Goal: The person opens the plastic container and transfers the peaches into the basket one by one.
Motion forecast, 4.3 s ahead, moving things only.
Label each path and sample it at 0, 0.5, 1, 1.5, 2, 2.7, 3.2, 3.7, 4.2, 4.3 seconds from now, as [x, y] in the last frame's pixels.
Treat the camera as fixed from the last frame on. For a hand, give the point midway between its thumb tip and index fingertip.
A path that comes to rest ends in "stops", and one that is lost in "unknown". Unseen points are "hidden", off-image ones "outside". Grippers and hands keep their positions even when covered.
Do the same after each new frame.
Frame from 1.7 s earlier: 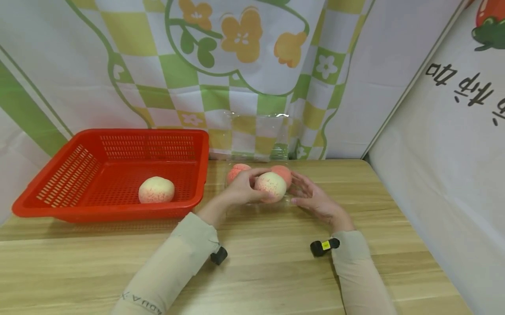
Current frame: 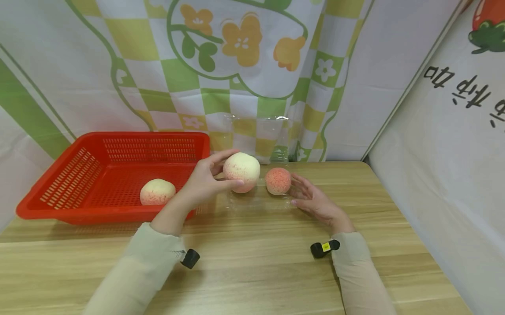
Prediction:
pale yellow peach: [241, 171] [217, 164] [182, 162] [143, 159] [128, 162] [118, 178] [122, 191] [125, 197] stops
left hand: [236, 166] [212, 160] [177, 157] [137, 154] [124, 158] [116, 173] [116, 184] [123, 192] stops

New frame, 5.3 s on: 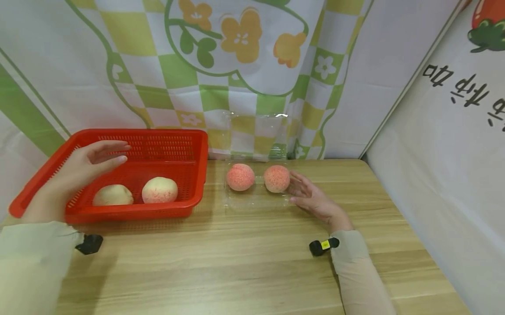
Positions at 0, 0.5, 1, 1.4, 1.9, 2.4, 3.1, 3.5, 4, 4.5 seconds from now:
pink speckled peach: [277, 179] [277, 179] [277, 179] [277, 179] [277, 179] [277, 179] [277, 179] [279, 183] [281, 191] [281, 190]
left hand: [123, 154] [153, 146] [183, 147] [214, 153] [246, 163] [261, 166] [267, 169] [270, 176] [275, 185] [276, 185]

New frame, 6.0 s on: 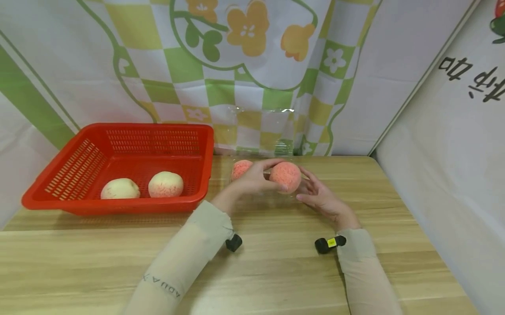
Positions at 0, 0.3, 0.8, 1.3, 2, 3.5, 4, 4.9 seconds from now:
pink speckled peach: [286, 178] [285, 176] [284, 172] [277, 165] [258, 156] [150, 147] [146, 151] [148, 158]
left hand: [279, 174] [279, 172] [277, 168] [271, 162] [252, 153] [148, 142] [147, 147] [147, 152]

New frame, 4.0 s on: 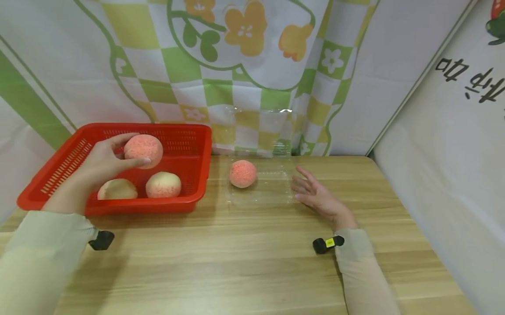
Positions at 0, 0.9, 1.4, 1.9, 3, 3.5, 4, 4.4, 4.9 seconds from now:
pink speckled peach: [143, 151] [145, 158] [141, 164] [144, 171] stops
left hand: [144, 147] [145, 152] [142, 161] [147, 167] [157, 145] [173, 142] [206, 144] [239, 157] [244, 160]

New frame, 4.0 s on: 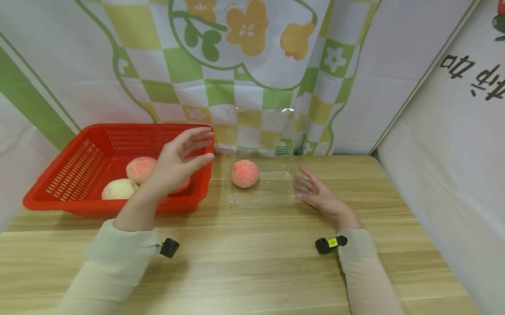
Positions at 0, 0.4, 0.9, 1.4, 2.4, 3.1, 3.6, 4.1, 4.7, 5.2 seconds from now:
deep pink peach: [245, 173] [245, 173] [245, 173] [247, 173] [260, 176] [266, 178] [268, 178] [270, 173] [272, 165] [269, 161]
left hand: [208, 144] [240, 157] [246, 160] [245, 162] [253, 174] [259, 175] [261, 175] [265, 170] [266, 164] [263, 160]

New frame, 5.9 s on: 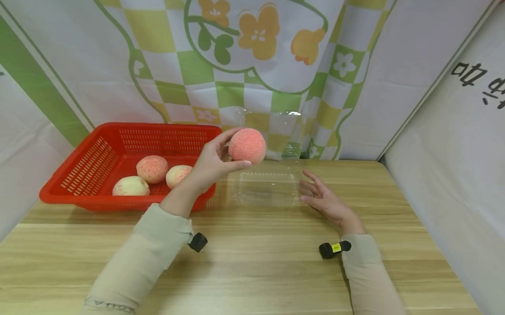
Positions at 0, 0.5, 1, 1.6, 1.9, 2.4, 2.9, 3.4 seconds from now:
deep pink peach: [247, 147] [206, 139] [182, 141] [190, 146] [195, 145] [193, 137] [196, 135] [198, 143]
left hand: [241, 146] [202, 136] [179, 137] [187, 143] [192, 144] [191, 138] [194, 132] [197, 144]

